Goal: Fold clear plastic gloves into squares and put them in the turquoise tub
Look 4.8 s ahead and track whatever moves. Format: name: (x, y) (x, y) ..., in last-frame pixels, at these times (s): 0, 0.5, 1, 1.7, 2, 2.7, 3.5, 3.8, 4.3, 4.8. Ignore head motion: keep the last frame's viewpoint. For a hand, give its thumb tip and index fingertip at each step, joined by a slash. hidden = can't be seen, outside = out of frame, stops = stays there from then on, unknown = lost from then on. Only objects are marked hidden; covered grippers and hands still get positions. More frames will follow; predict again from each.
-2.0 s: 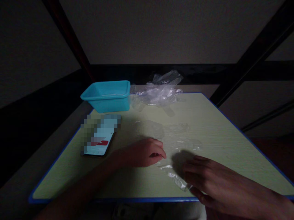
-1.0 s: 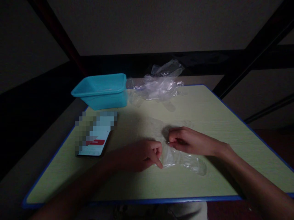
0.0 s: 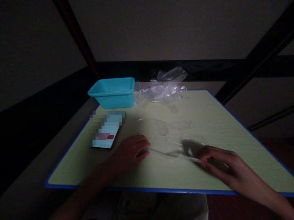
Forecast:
clear plastic glove: (168, 141) (168, 140) (166, 139) (165, 136) (165, 136) (166, 135) (165, 136) (164, 137) (161, 135) (161, 135)
left hand: (146, 153)/(150, 149) (142, 144)/(141, 149) (138, 142)/(142, 133) (136, 141)/(139, 127) (136, 140)/(138, 126) (148, 153)/(156, 139) (164, 171)/(160, 147) (154, 168)/(151, 146) stops
right hand: (200, 162)/(200, 168) (191, 144)/(194, 151) (189, 142)/(190, 145) (168, 182)/(165, 149) (168, 185)/(166, 151) (168, 189)/(165, 153) (169, 183)/(166, 152) (170, 187)/(167, 153) (165, 162)/(158, 136) (165, 163)/(158, 137)

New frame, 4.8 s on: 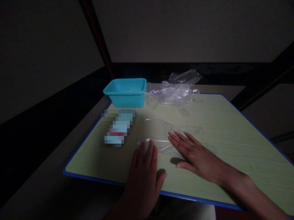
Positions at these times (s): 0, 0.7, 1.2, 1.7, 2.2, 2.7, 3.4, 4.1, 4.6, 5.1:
clear plastic glove: (171, 137) (172, 138) (172, 138) (174, 140) (179, 143) (183, 142) stops
left hand: (162, 170)/(158, 148) (163, 170)/(160, 148) (159, 168)/(158, 148) (156, 166)/(156, 147) (154, 168)/(157, 151) (163, 178)/(171, 163) (162, 171)/(169, 158) (162, 173)/(167, 168) (165, 180)/(174, 173) (167, 185)/(175, 178)
right hand: (174, 166)/(168, 139) (172, 203)/(167, 156) (172, 203)/(170, 159) (198, 210)/(195, 167) (217, 193)/(203, 163) (221, 175)/(210, 149) (225, 178)/(210, 157) (224, 178)/(211, 157) (204, 198)/(193, 163) (195, 212)/(181, 170)

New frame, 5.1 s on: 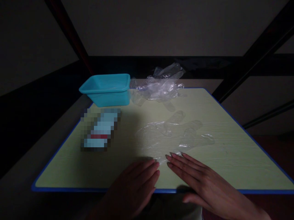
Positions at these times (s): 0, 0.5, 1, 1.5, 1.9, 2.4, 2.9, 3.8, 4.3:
left hand: (152, 183)/(160, 175) (155, 185)/(162, 175) (155, 181)/(162, 174) (155, 180)/(162, 174) (153, 181)/(162, 175) (154, 180)/(162, 174) (154, 181)/(162, 175) (146, 184)/(157, 179) (138, 146)/(141, 134)
right hand: (179, 203)/(166, 166) outside/(159, 172) (170, 219)/(160, 174) (170, 207)/(164, 171) (175, 198)/(170, 165) (184, 185)/(179, 159) (195, 177)/(190, 154) (198, 172)/(193, 153) (203, 162)/(202, 144)

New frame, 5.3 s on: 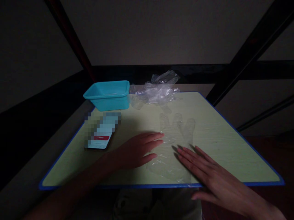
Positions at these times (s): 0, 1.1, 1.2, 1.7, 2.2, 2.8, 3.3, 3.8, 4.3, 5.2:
clear plastic glove: (172, 149) (176, 141) (176, 142) (176, 150) (176, 150) (182, 136) (179, 129) stops
left hand: (156, 155)/(162, 143) (153, 159)/(168, 144) (158, 164)/(168, 144) (163, 154)/(169, 148) (163, 154)/(169, 149) (166, 137)/(170, 140) (168, 125)/(169, 130) (166, 133)/(165, 128) (166, 130)/(163, 121) (160, 131)/(163, 118)
right hand: (189, 196)/(177, 156) (202, 160)/(184, 150) (204, 163)/(186, 149) (199, 167)/(190, 149) (199, 162)/(185, 149) (201, 144)/(198, 154) (194, 130)/(198, 142) (192, 131)/(193, 137) (193, 134)/(192, 132) (193, 136)/(193, 125)

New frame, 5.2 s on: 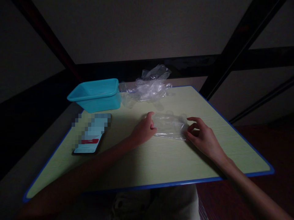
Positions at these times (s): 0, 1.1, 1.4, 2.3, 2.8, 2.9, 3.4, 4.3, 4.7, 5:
clear plastic glove: (169, 126) (169, 126) (171, 126) (172, 125) (158, 124) (156, 123) (154, 126) stops
left hand: (152, 129)/(155, 116) (152, 134)/(153, 119) (167, 127)/(169, 121) (172, 132)/(171, 120) (157, 131)/(157, 120) (155, 131)/(155, 120) (149, 133)/(157, 127) (147, 147)/(153, 135) (147, 144)/(152, 137) (147, 142)/(151, 136)
right hand: (185, 131)/(185, 121) (187, 131)/(187, 121) (179, 130)/(173, 121) (172, 134)/(173, 122) (160, 134)/(160, 121) (157, 134)/(158, 121) (164, 137)/(159, 132) (170, 143)/(161, 139) (171, 137)/(162, 137) (169, 135)/(163, 135)

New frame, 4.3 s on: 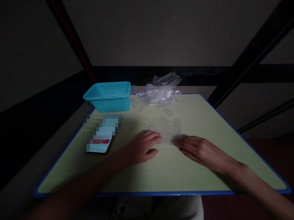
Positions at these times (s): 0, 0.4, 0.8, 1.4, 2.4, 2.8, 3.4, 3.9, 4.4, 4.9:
clear plastic glove: (164, 131) (164, 131) (164, 129) (167, 130) (163, 145) (164, 139) (164, 138) (163, 138) (164, 137) (163, 132)
left hand: (157, 152)/(164, 140) (157, 149)/(162, 142) (158, 147)/(161, 142) (153, 136)/(157, 139) (153, 129)/(150, 131) (145, 121)/(145, 119) (168, 155)/(165, 147) (169, 159)/(166, 151) (161, 152)/(162, 153) (154, 136)/(151, 143)
right hand: (181, 150)/(171, 146) (182, 144)/(172, 143) (180, 142)/(174, 141) (188, 137)/(183, 137) (178, 139)/(174, 132) (180, 133)/(178, 131) (185, 161)/(176, 146) (180, 149)/(169, 146) (181, 148)/(171, 145) (172, 127)/(178, 136)

